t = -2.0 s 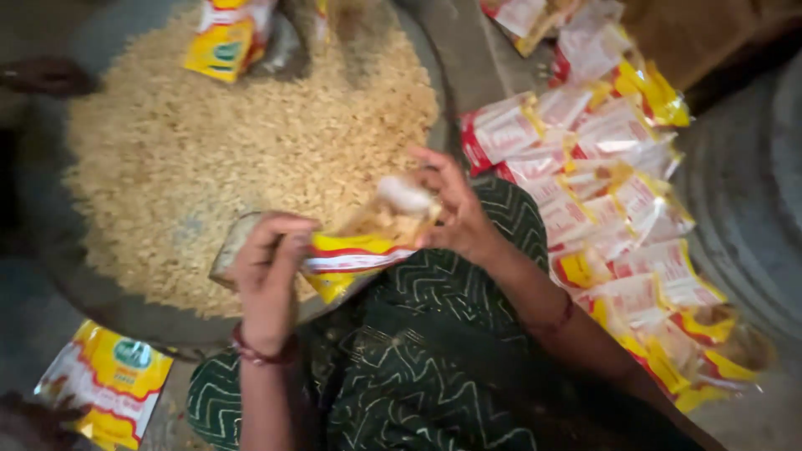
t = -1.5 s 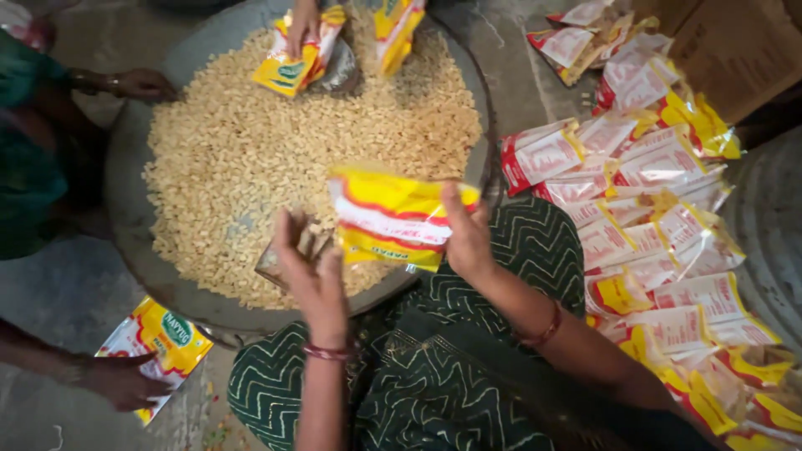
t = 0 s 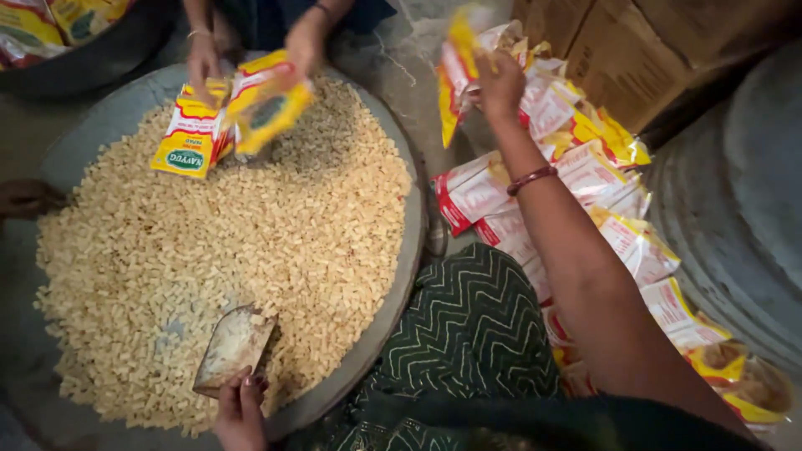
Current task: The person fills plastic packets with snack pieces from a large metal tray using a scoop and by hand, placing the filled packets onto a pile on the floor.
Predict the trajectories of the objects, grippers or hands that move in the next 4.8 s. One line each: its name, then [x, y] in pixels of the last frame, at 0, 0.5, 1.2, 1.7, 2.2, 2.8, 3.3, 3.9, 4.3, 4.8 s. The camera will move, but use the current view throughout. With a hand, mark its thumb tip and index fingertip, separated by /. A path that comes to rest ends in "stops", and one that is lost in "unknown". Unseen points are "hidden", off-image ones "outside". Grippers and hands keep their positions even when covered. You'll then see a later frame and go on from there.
yellow and red snack packet: [461, 75] [460, 135] [480, 146] stops
metal scoop: [234, 351] [218, 377] [223, 360] stops
left hand: [247, 383]/[247, 372] [244, 397]/[242, 389] outside outside outside [319, 371]/[312, 368] [305, 352]/[298, 347] [309, 342]/[302, 334] [318, 341]/[312, 334] [310, 356]/[300, 352]
right hand: [477, 59]/[482, 65] [467, 128]/[482, 125] [385, 286]/[383, 276] [371, 316]/[368, 311] [375, 317]/[375, 313] [379, 308]/[389, 307] [374, 205]/[378, 165] [345, 215]/[359, 177] [285, 285]/[294, 250] [389, 275]/[380, 238]

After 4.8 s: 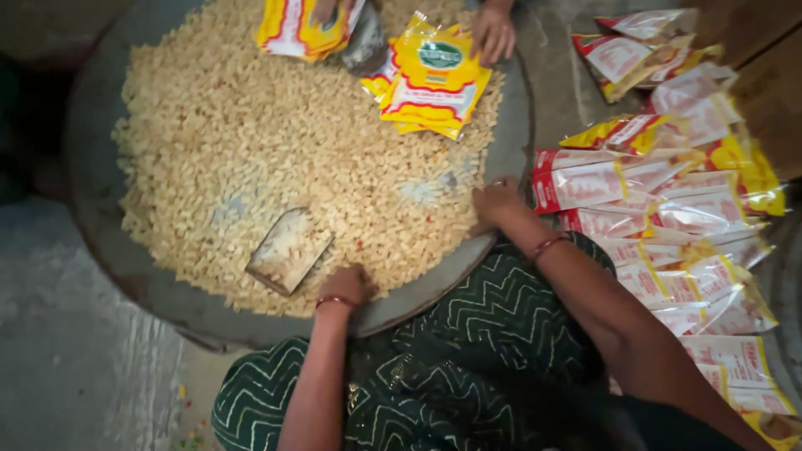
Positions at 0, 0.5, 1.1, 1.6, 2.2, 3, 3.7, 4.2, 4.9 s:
left hand: [375, 286]/[364, 278] [344, 260]/[338, 261] [347, 247]/[350, 238] [329, 231]/[342, 223] [324, 227]/[342, 221] [328, 231]/[343, 228] [338, 230]/[351, 229] [342, 230]/[354, 230] [377, 242]/[373, 239]
right hand: [473, 236]/[474, 195] [446, 215]/[440, 210] [441, 214]/[438, 210] [442, 215]/[439, 218] [445, 219]/[441, 217] [447, 223]/[444, 219] [443, 220]/[443, 218] [456, 150]/[453, 151] [439, 198]/[433, 198]

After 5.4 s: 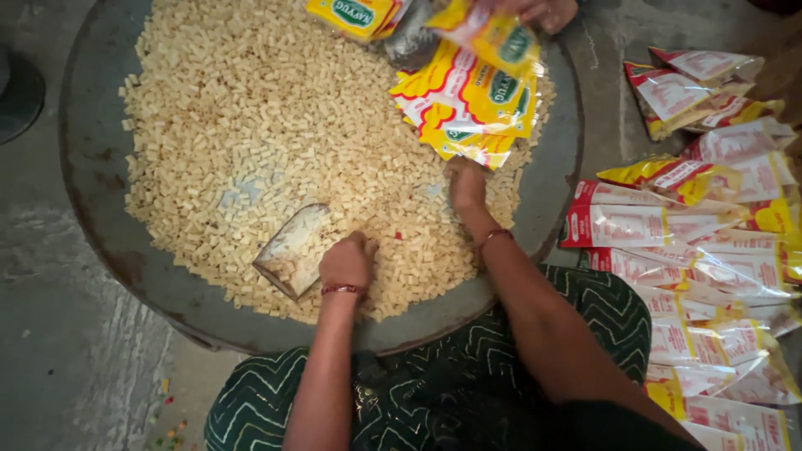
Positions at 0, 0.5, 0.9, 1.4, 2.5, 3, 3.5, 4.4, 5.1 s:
left hand: [375, 244]/[365, 247] [396, 239]/[396, 238] [380, 234]/[382, 236] [349, 205]/[353, 197] [332, 203]/[334, 198] [367, 213]/[372, 208] [404, 225]/[406, 220] [369, 209]/[376, 218] [357, 216]/[372, 218]
right hand: [454, 175]/[448, 172] [449, 184]/[445, 181] [459, 188]/[458, 184] [413, 197]/[414, 194] [389, 228]/[392, 219] [411, 225]/[413, 228] [413, 218]/[412, 221] [477, 229]/[473, 222] [384, 251]/[385, 244]

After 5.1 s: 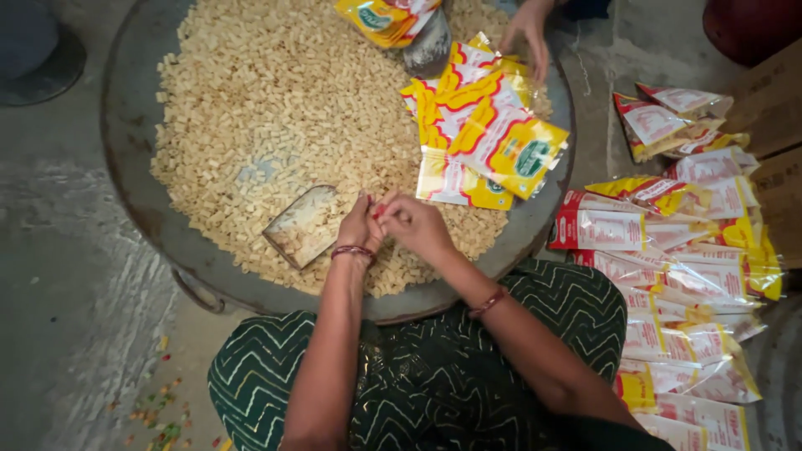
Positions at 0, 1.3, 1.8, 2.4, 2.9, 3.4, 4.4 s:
metal scoop: [305, 225] [305, 225] [312, 207] [256, 169] stops
left hand: [364, 193]/[377, 196] [180, 325]/[172, 320] [275, 197]/[272, 197] [316, 217]/[314, 212] [324, 235]/[321, 232] [261, 228]/[248, 228] [342, 199]/[335, 172]
right hand: [387, 220]/[389, 215] [431, 266]/[430, 261] [432, 256]/[434, 252] [430, 258]/[433, 253] [429, 257]/[431, 253] [431, 260]/[432, 256] [435, 258]/[431, 246]

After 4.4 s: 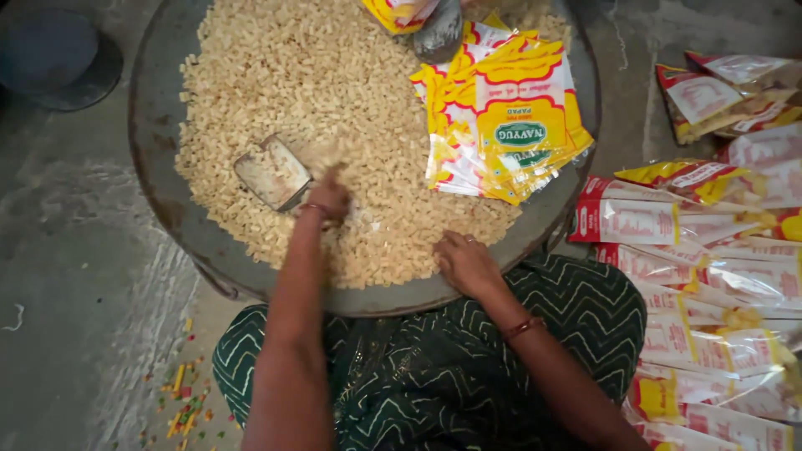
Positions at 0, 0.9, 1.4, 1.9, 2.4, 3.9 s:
left hand: [349, 196]/[342, 168] [386, 187]/[386, 179] [330, 206]/[335, 195] [319, 186]/[341, 179] [357, 214]/[361, 195] [347, 200]/[352, 194]
right hand: [440, 260]/[436, 247] [441, 266]/[437, 253] [442, 262]/[439, 251] [442, 260]/[439, 251] [407, 220]/[392, 208] [408, 198]/[400, 194]

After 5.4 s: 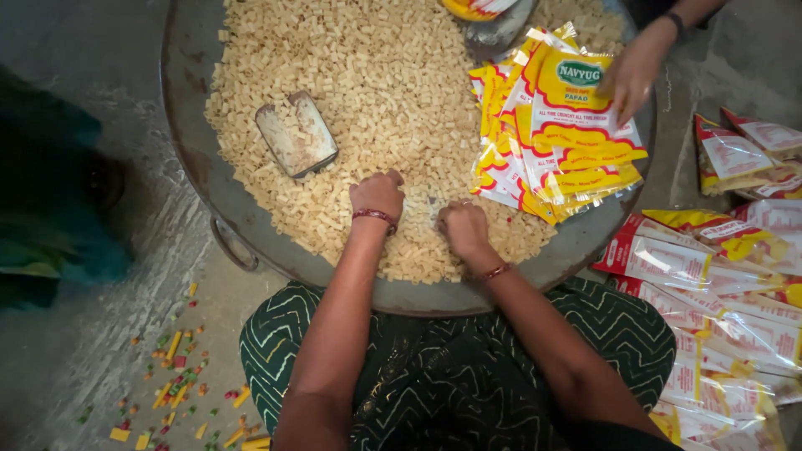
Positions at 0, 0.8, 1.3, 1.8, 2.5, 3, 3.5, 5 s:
left hand: [398, 190]/[398, 183] [379, 178]/[372, 174] [204, 328]/[191, 313] [394, 272]/[386, 259] unknown
right hand: [442, 224]/[443, 223] [430, 176]/[427, 165] [379, 172]/[375, 138] [477, 357]/[463, 336] outside outside outside [618, 348]/[610, 342]

